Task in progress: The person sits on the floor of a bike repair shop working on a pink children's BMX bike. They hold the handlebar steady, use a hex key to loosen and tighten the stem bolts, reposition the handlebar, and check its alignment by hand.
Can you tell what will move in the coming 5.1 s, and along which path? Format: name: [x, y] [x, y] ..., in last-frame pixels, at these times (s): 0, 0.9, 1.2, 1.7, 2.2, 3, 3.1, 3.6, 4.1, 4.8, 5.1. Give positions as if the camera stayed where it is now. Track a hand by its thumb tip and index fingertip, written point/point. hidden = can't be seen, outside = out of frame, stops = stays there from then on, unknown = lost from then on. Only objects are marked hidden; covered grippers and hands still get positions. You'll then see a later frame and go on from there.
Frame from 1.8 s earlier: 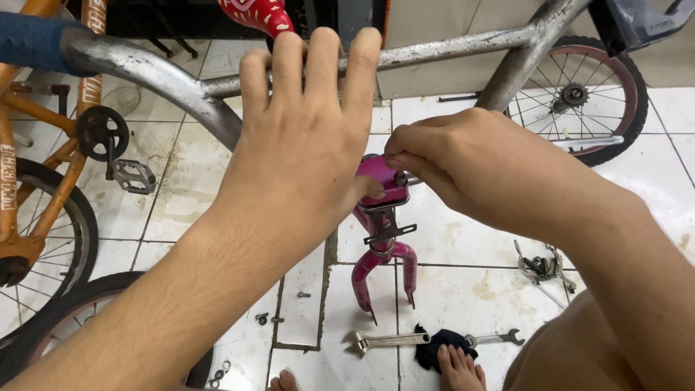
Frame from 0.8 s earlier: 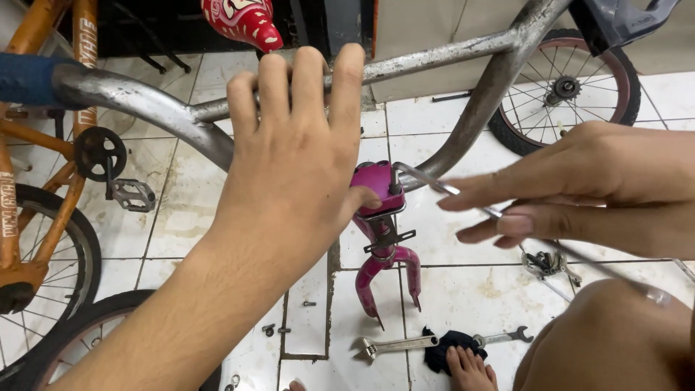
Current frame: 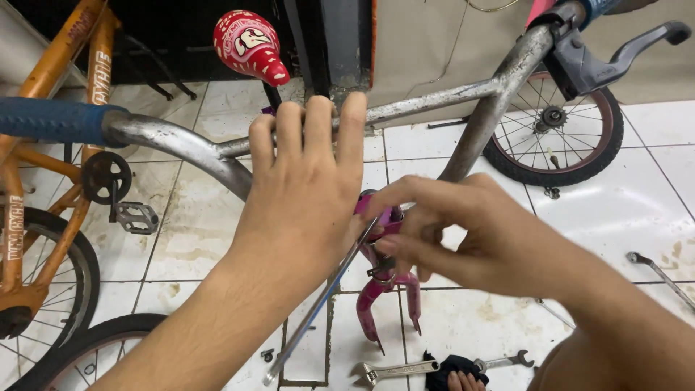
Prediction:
long silver hex key: [324, 295] [480, 251] [548, 198] [421, 229] [406, 209] [537, 182] [538, 183] [471, 187] [479, 271] [372, 285] [359, 285]
silver BMX handlebar with blue grips: [364, 117] [364, 119] [364, 119] [364, 117] [365, 119] [371, 118] [373, 119] [383, 106] [390, 109] [385, 119] [383, 109]
left hand: [364, 197]/[352, 94] [375, 220]/[357, 94] [371, 212]/[356, 97] [369, 211]/[354, 95] [369, 213]/[354, 97] [342, 188]/[360, 93] [346, 188]/[359, 94] [384, 209]/[371, 86] [383, 206]/[380, 87] [382, 198]/[382, 96] [365, 188]/[382, 87]
right hand: [389, 255]/[364, 221] [425, 156]/[415, 147] [448, 182]/[430, 181] [465, 208]/[407, 189] [420, 206]/[404, 202] [417, 207]/[397, 205] [413, 205]/[399, 206] [466, 217]/[455, 180] [493, 251]/[444, 244] [456, 227]/[420, 204] [416, 222]/[403, 211]

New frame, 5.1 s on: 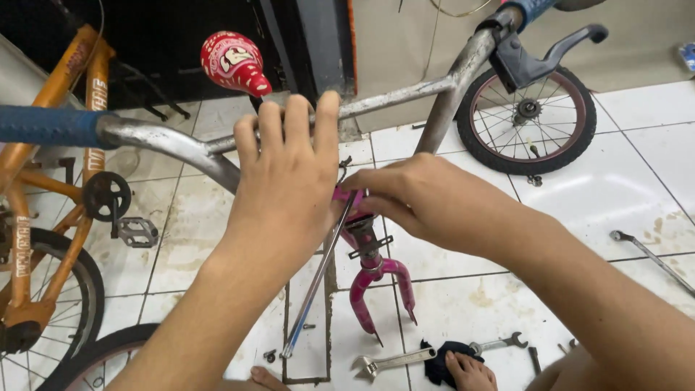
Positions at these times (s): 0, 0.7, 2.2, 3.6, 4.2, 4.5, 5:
long silver hex key: [320, 272] [348, 207] [459, 166] [407, 227] [322, 262] [296, 279] [320, 269]
silver BMX handlebar with blue grips: [331, 113] [313, 120] [312, 129] [316, 118] [322, 117] [317, 119] [312, 122]
left hand: [326, 185]/[326, 94] [327, 198]/[300, 102] [292, 184]/[299, 111] [343, 205]/[313, 100] [330, 190]/[316, 103] [311, 176]/[304, 97] [298, 171]/[297, 97]
right hand: [368, 211]/[357, 202] [376, 171]/[361, 170] [357, 199]/[351, 197] [440, 302]/[411, 272] [321, 300]/[301, 277] [339, 237]/[324, 210] [357, 205]/[353, 192]

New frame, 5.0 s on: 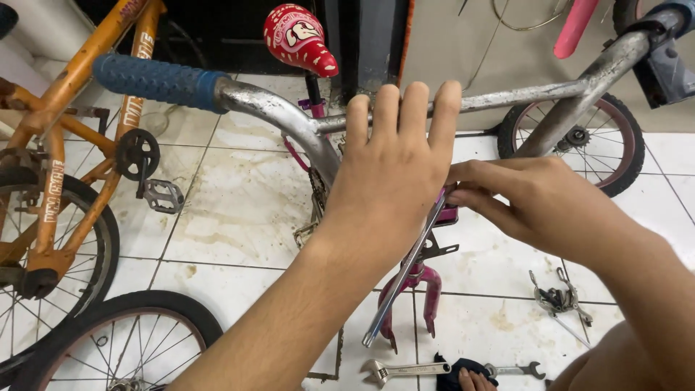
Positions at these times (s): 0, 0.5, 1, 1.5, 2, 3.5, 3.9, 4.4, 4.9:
long silver hex key: [406, 266] [396, 270] [410, 247] [452, 220] [498, 197] [598, 169] [599, 173] [601, 188] [491, 188]
silver BMX handlebar with blue grips: [447, 106] [444, 110] [436, 113] [435, 117] [433, 114] [434, 117] [438, 115] [441, 110] [444, 112]
left hand: [409, 158]/[443, 76] [403, 166]/[438, 85] [407, 178]/[434, 87] [408, 187]/[437, 90] [419, 199]/[435, 88] [406, 188]/[437, 90] [397, 179]/[436, 90] [394, 174]/[435, 88] [391, 162]/[438, 86]
right hand: [461, 205]/[456, 190] [463, 202]/[437, 182] [458, 193]/[450, 180] [481, 219]/[461, 200] [507, 177]/[499, 157] [469, 194]/[447, 190] [465, 194]/[445, 194] [457, 203]/[445, 195] [493, 203]/[470, 175]

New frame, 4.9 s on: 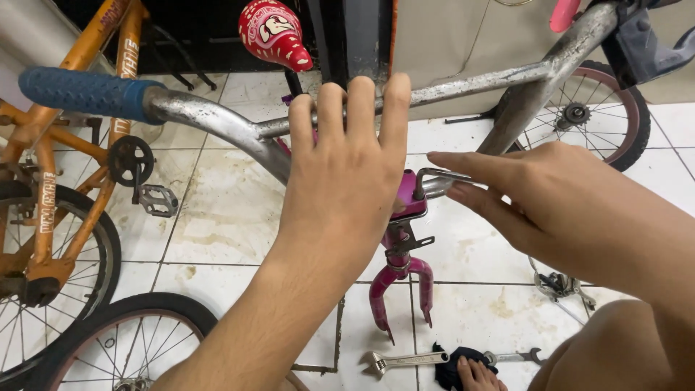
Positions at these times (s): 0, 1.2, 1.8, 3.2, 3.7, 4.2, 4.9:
long silver hex key: [462, 178] [494, 280] [337, 253] [427, 216] [480, 220] [576, 205] [459, 211]
silver BMX handlebar with blue grips: [402, 100] [403, 102] [405, 107] [403, 113] [403, 110] [415, 117] [403, 108]
left hand: [354, 156]/[391, 72] [362, 170]/[390, 76] [360, 151]/[400, 71] [404, 170]/[406, 85] [368, 166]/[406, 85] [368, 165]/[412, 90] [396, 201]/[401, 82]
right hand: [463, 194]/[441, 166] [467, 218]/[438, 204] [397, 212]/[400, 198] [456, 203]/[456, 176] [463, 190]/[438, 166] [435, 173]/[424, 165] [424, 253]/[408, 190]

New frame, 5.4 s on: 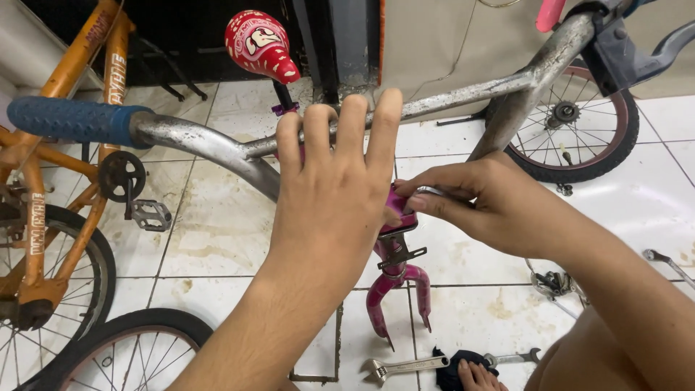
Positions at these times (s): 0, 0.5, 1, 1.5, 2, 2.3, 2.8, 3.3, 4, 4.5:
long silver hex key: [462, 200] [436, 191] [582, 167] [559, 152] [588, 175] [590, 173] [614, 174] [518, 216] [524, 217] [395, 287]
left hand: [390, 210]/[384, 90] [370, 194]/[385, 89] [362, 191]/[383, 88] [351, 181]/[381, 88] [351, 182]/[385, 92] [358, 183]/[389, 85] [397, 207]/[393, 94] [382, 215]/[388, 100] [379, 202]/[388, 98] [361, 193]/[385, 97]
right hand: [419, 208]/[404, 201] [419, 205]/[414, 204] [431, 201]/[420, 205] [419, 195]/[412, 200] [410, 197]/[421, 210] [411, 192]/[430, 201] [447, 192]/[426, 195] [467, 218]/[424, 195] [498, 201]/[457, 229] [424, 261]/[398, 260]

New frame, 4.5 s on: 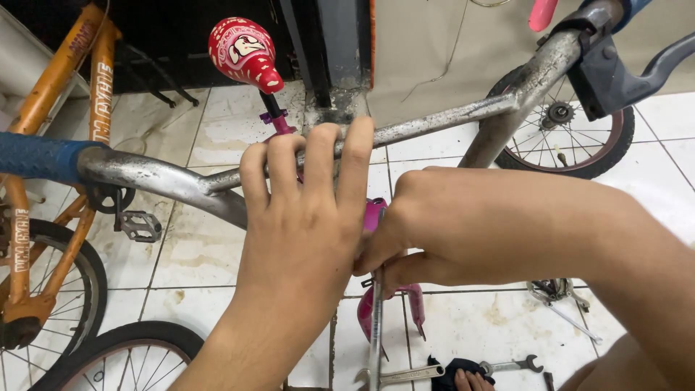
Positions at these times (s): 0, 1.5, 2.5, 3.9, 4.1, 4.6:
long silver hex key: [376, 320] [342, 307] [460, 224] [560, 194] [549, 183] [565, 192]
left hand: [341, 216]/[358, 117] [354, 200]/[364, 117] [372, 231]/[365, 121] [366, 220]/[363, 123] [367, 213]/[368, 115] [345, 208]/[365, 121]
right hand: [406, 292]/[379, 289] [402, 235]/[386, 239] [453, 214]/[438, 205] [400, 222]/[389, 214] [410, 229]/[389, 221] [406, 230]/[429, 230]

